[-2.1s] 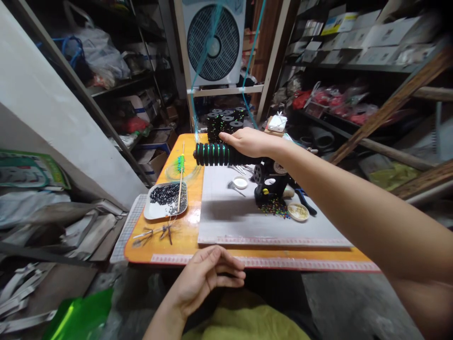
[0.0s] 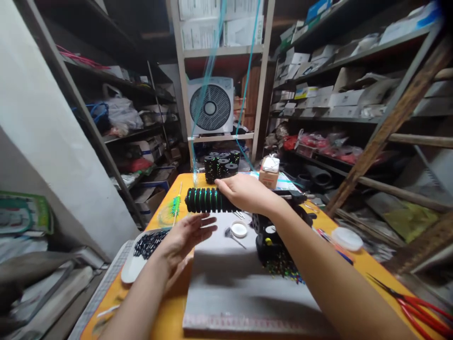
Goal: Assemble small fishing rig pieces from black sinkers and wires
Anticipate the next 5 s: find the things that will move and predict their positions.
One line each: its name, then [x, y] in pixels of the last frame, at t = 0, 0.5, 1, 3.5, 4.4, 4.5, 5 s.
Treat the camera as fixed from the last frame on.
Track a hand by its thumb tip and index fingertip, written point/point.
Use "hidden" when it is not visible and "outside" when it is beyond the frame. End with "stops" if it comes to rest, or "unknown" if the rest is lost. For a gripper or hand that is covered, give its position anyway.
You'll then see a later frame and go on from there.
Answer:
left hand: [207, 219]/[209, 217] [229, 235]/[228, 244] [213, 182]/[213, 183] [135, 327]/[159, 314] [213, 312]/[215, 337] [209, 329]/outside outside
right hand: [220, 197]/[223, 192] [220, 198]/[221, 191] [218, 191]/[218, 183] [214, 248]/[215, 264] unknown

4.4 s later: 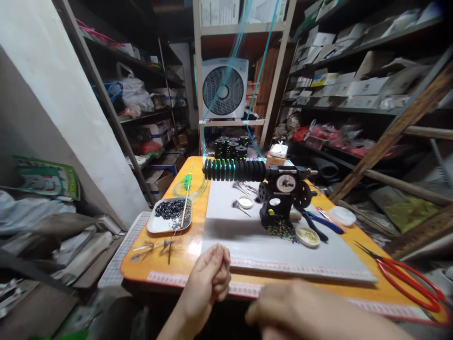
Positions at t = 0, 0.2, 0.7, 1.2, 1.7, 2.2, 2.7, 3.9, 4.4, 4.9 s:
wire bundle with orange and black beads: [168, 245] [168, 245] [168, 245] [168, 245] [174, 242] [184, 253] [185, 261] [190, 277] [171, 291] [148, 308]
left hand: [225, 244]/[225, 262] [222, 255]/[224, 277] [215, 288]/[223, 317] [164, 300]/[174, 320] [169, 234]/[166, 238] [180, 246]/[179, 251] [186, 260]/[186, 257] [190, 274]/[186, 286] unknown

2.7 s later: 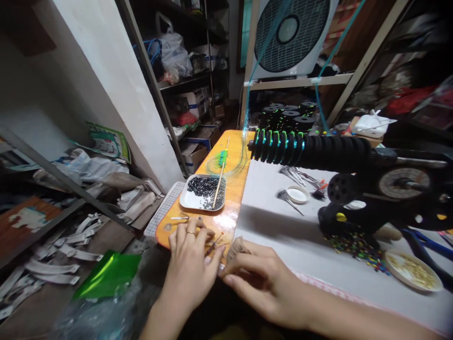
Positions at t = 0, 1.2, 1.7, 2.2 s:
wire bundle with orange and black beads: [214, 246] [220, 275] [198, 287] [173, 300]
left hand: [215, 245]/[215, 241] [221, 275]/[215, 281] unknown
right hand: [229, 280]/[223, 288] [225, 267]/[224, 280] [220, 337]/[211, 328] [212, 337]/[204, 333]

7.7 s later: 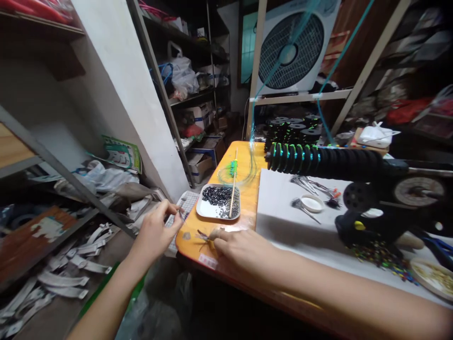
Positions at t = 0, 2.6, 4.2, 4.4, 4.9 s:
right hand: [222, 255]/[218, 254] [263, 284]/[257, 290] [279, 273]/[278, 283] [276, 277]/[277, 284] [270, 284]/[273, 287]

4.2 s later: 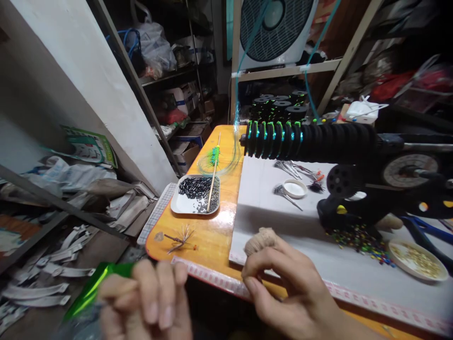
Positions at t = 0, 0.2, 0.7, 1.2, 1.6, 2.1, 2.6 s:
wire bundle with grey beads: hidden hidden hidden hidden hidden [200, 276] [199, 287]
wooden stick with green pieces: [214, 171] [214, 171] [217, 164] [229, 170] stops
left hand: [135, 264]/[134, 286] [201, 189]/[196, 201] [219, 192]/[208, 200] [218, 188]/[214, 190] [213, 188]/[209, 189] [232, 273]/[214, 277] [233, 282]/[214, 290]
right hand: [250, 281]/[247, 297] [247, 286]/[245, 298] [241, 291]/[244, 297] [233, 293]/[240, 294] [240, 283]/[239, 291] [245, 278]/[248, 293] [244, 294]/[248, 311]

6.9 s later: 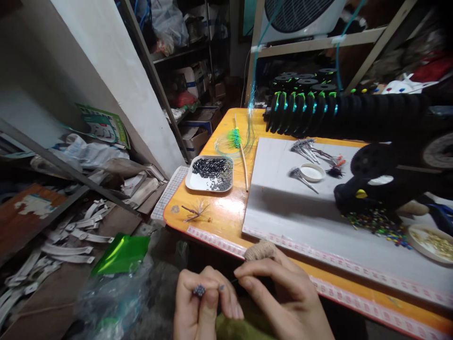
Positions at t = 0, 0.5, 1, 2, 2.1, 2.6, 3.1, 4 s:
wire bundle with grey beads: [201, 291] [197, 285] [194, 280] [200, 229] [197, 252] [208, 299] [202, 281] [205, 283]
wire bundle with orange and black beads: [195, 211] [195, 211] [195, 211] [199, 218] [213, 250] [227, 286] stops
right hand: [244, 275]/[237, 280] [236, 295]/[225, 288] [237, 289]/[226, 291] [239, 272]/[233, 276] [245, 268]/[238, 275] [234, 277]/[227, 279] [248, 269]/[244, 279] [237, 293]/[230, 289]

